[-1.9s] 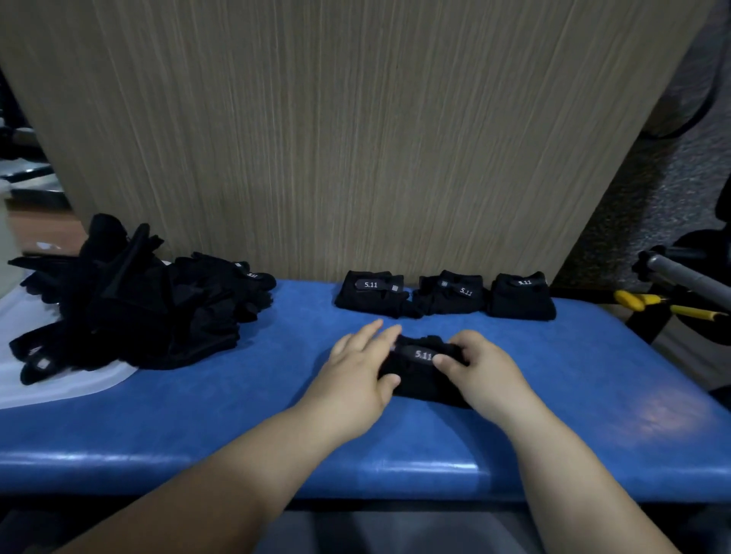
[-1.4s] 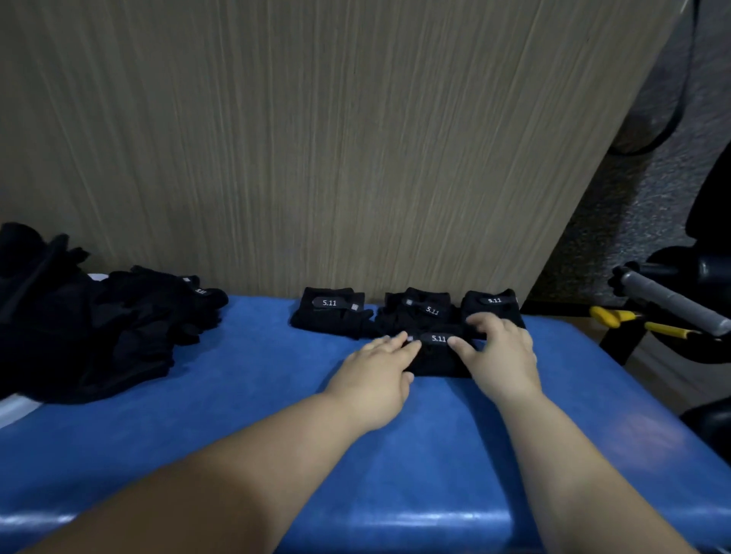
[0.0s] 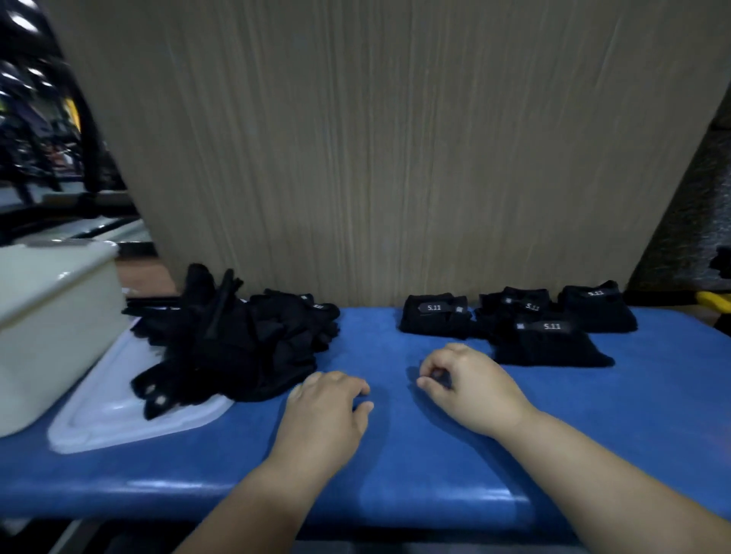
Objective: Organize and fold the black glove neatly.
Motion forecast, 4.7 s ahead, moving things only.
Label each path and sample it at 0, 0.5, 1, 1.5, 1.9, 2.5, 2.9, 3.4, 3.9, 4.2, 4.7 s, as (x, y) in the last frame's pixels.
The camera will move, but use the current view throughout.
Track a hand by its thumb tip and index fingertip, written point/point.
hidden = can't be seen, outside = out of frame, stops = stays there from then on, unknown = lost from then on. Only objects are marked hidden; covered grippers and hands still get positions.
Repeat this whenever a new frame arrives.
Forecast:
black fingerless glove: hidden (285, 364) (294, 367) (303, 376) (323, 391) (400, 415) (452, 435) (419, 442) (409, 435) (412, 439) (420, 433)
left hand: (372, 387)/(372, 373) (263, 384)/(257, 362) (270, 378)/(254, 345) (276, 381)/(274, 356) (275, 375)/(270, 352) (335, 405)/(323, 358) (344, 395)/(338, 371) (398, 427)/(384, 388) (376, 423)/(370, 398) (398, 414)/(377, 393) (398, 399)/(374, 373)
right hand: (417, 377)/(422, 378) (297, 351)/(306, 322) (299, 351)/(304, 356) (300, 364)/(303, 334) (332, 389)/(329, 372) (427, 425)/(414, 400) (480, 434)/(449, 399) (399, 417)/(404, 401) (413, 400)/(405, 365) (414, 433)/(415, 385) (455, 386)/(467, 386)

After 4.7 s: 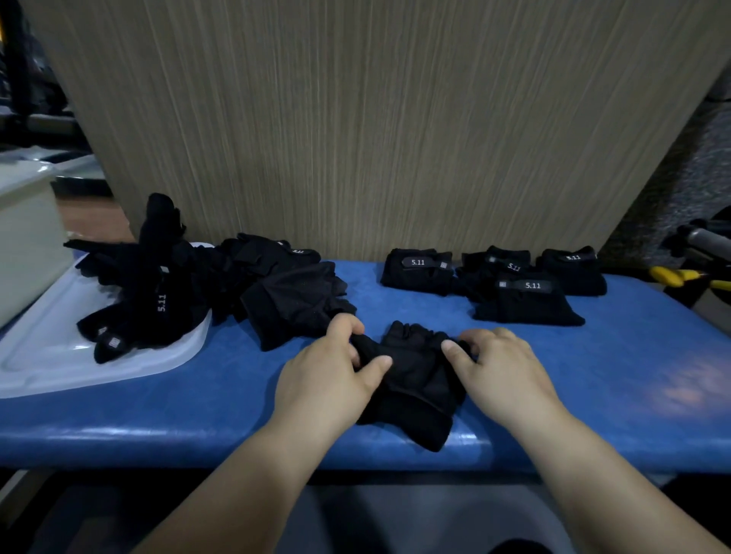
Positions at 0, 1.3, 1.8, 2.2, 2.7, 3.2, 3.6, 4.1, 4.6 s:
black fingerless glove: (411, 383) (420, 387) (423, 386) (466, 377) (477, 363) stops
black fingerless glove: (296, 303) (296, 303) (296, 303) (296, 303) (313, 305) (336, 347) (337, 364) (338, 376) (332, 374)
left hand: (390, 349)/(365, 323) (401, 370)/(398, 332) (403, 376)/(399, 330) (354, 362)/(351, 341) (289, 309)/(264, 274) (326, 333)/(300, 336) (318, 336)/(304, 303) (328, 355)/(339, 333) (320, 366)/(288, 316)
right hand: (446, 340)/(455, 341) (421, 400)/(409, 333) (425, 402)/(410, 333) (460, 395)/(443, 327) (344, 350)/(336, 304) (345, 343)/(350, 309) (365, 348)/(376, 339) (349, 370)/(338, 332) (349, 381)/(345, 332)

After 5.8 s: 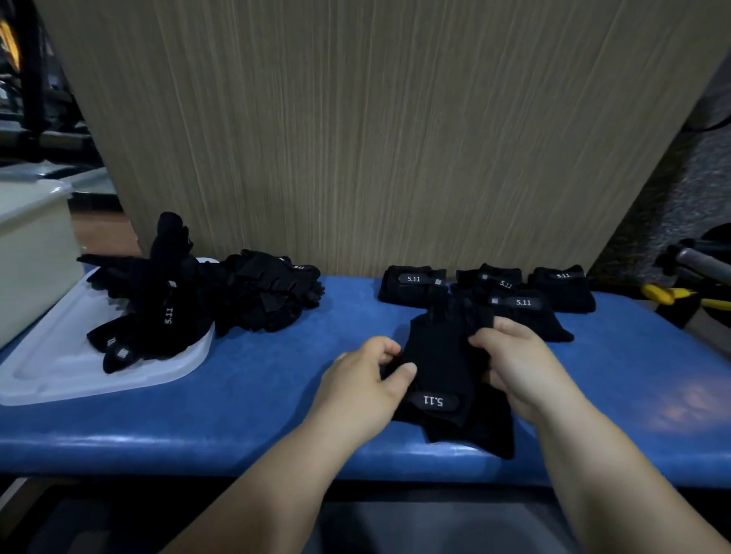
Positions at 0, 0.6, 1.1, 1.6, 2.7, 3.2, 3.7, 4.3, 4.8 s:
black fingerless glove: (477, 425) (477, 425) (477, 425) (464, 435) (389, 395) (372, 398) (382, 400) (386, 402) (381, 362)
black fingerless glove: (440, 366) (464, 369) (460, 378) (451, 381) (387, 358) (376, 359) (380, 362) (384, 359) (382, 354)
left hand: (413, 360)/(405, 348) (412, 368)/(419, 333) (414, 371)/(415, 367) (400, 382)/(408, 369) (346, 358)/(356, 346) (318, 343)/(327, 341) (323, 378)/(365, 350) (348, 394)/(375, 367) (360, 370)/(361, 369)
right hand: (468, 339)/(451, 334) (484, 343)/(469, 332) (478, 352)/(481, 335) (467, 352)/(475, 302) (392, 385)/(406, 364) (389, 409)/(399, 386) (411, 401)/(400, 376) (436, 408)/(401, 376) (415, 409)/(410, 387)

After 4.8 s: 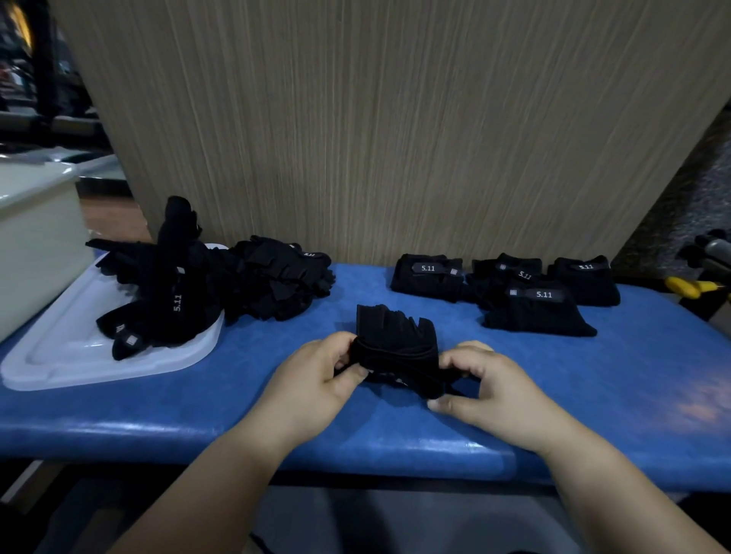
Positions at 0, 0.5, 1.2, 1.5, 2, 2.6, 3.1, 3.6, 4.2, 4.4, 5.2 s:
black fingerless glove: (395, 354) (408, 357) (400, 359) (401, 367) (397, 368) (419, 330) (440, 311) stops
black fingerless glove: (395, 345) (408, 349) (400, 352) (401, 360) (397, 362) (418, 326) (440, 308) stops
black fingerless glove: hidden hidden hidden hidden hidden hidden hidden (283, 272) (283, 272) (268, 269) (299, 272)
left hand: (371, 361)/(372, 359) (371, 348)/(373, 322) (369, 342)/(362, 303) (380, 352)/(394, 323) (368, 370)/(376, 328) (379, 328)/(403, 320) (418, 325)/(424, 298) (405, 334)/(409, 305) (286, 326)/(278, 302) (277, 324)/(266, 295) (289, 322)/(274, 285)
right hand: (427, 402)/(424, 380) (433, 348)/(435, 361) (427, 343)/(442, 335) (430, 357)/(393, 327) (423, 367)/(414, 318) (442, 340)/(425, 326) (470, 332)/(452, 316) (475, 338)/(464, 326) (306, 289)/(304, 258) (287, 275)/(298, 244) (317, 271)/(314, 284)

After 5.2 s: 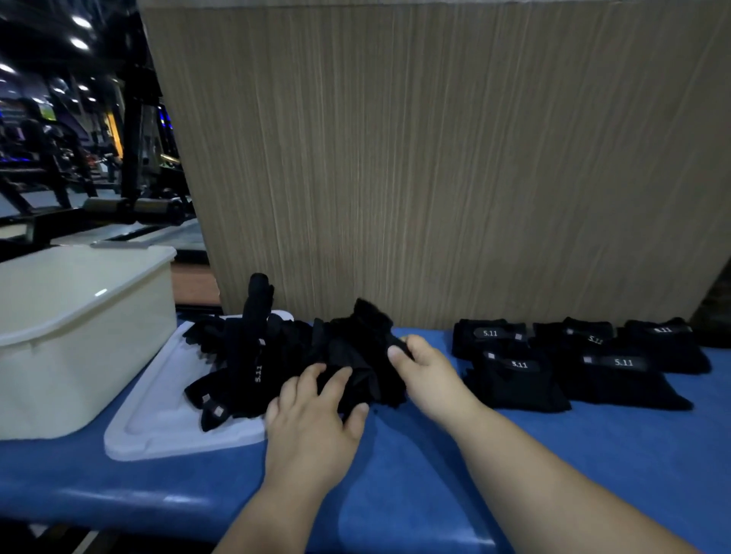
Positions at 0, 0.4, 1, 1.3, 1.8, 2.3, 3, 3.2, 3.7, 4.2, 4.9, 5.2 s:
black fingerless glove: (368, 345) (399, 339) (432, 431) (448, 443) (460, 469) (469, 493) (460, 486) (456, 486) (456, 481) (467, 488) (472, 484) (471, 482)
left hand: (363, 397)/(346, 358) (365, 403)/(346, 362) (427, 443)/(407, 370) (427, 461)/(421, 380) (418, 441)/(426, 395) (411, 435)/(426, 409) (424, 443)/(418, 411) (415, 424)/(405, 408) (420, 423)/(408, 411) (466, 468)/(465, 421) (456, 460)/(458, 416) (453, 458)/(454, 414)
right hand: (388, 344)/(385, 357) (434, 338)/(411, 341) (451, 388)/(434, 395) (482, 369)/(447, 403) (496, 468)/(504, 451) (480, 444)/(482, 400) (460, 407)/(458, 415) (464, 403)/(463, 405) (451, 407)/(461, 394) (468, 468)/(464, 415) (480, 480)/(474, 408) (512, 491)/(459, 438)

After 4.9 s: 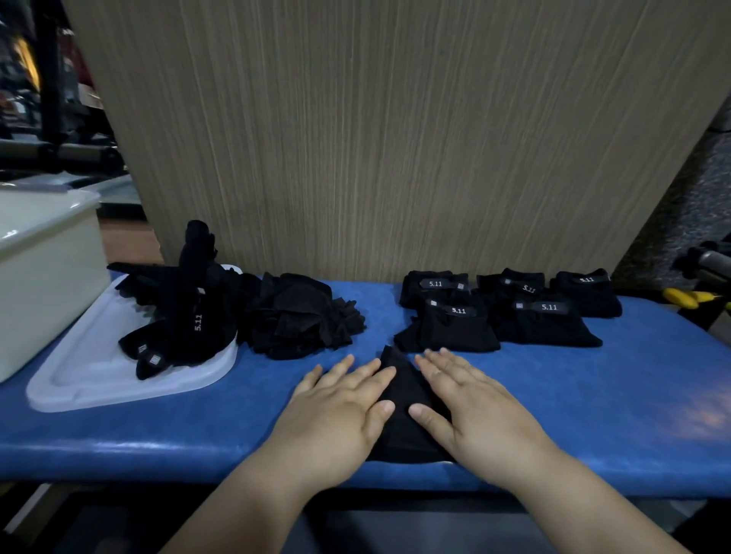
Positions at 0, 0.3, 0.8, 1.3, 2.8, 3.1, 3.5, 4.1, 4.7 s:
black fingerless glove: (402, 411) (401, 409) (389, 401) (390, 420) (390, 420) (390, 420) (390, 420) (390, 420) hidden
black fingerless glove: (297, 311) (297, 311) (297, 311) (293, 307) (330, 308) (348, 326) (384, 350) (416, 369) (460, 383)
left hand: (389, 392)/(395, 355) (387, 391)/(392, 353) (347, 362)/(341, 332) (298, 351)/(289, 305) (317, 320)/(293, 307) (333, 337)/(343, 325) (349, 352)/(360, 330) (361, 341)/(374, 330) (431, 335)/(443, 335)
right hand: (407, 406)/(411, 347) (433, 412)/(396, 374) (395, 380)/(381, 348) (308, 336)/(315, 304) (371, 279)/(345, 282) (373, 293)/(351, 307) (402, 320)/(391, 329) (458, 327)/(446, 348) (478, 349)/(493, 366)

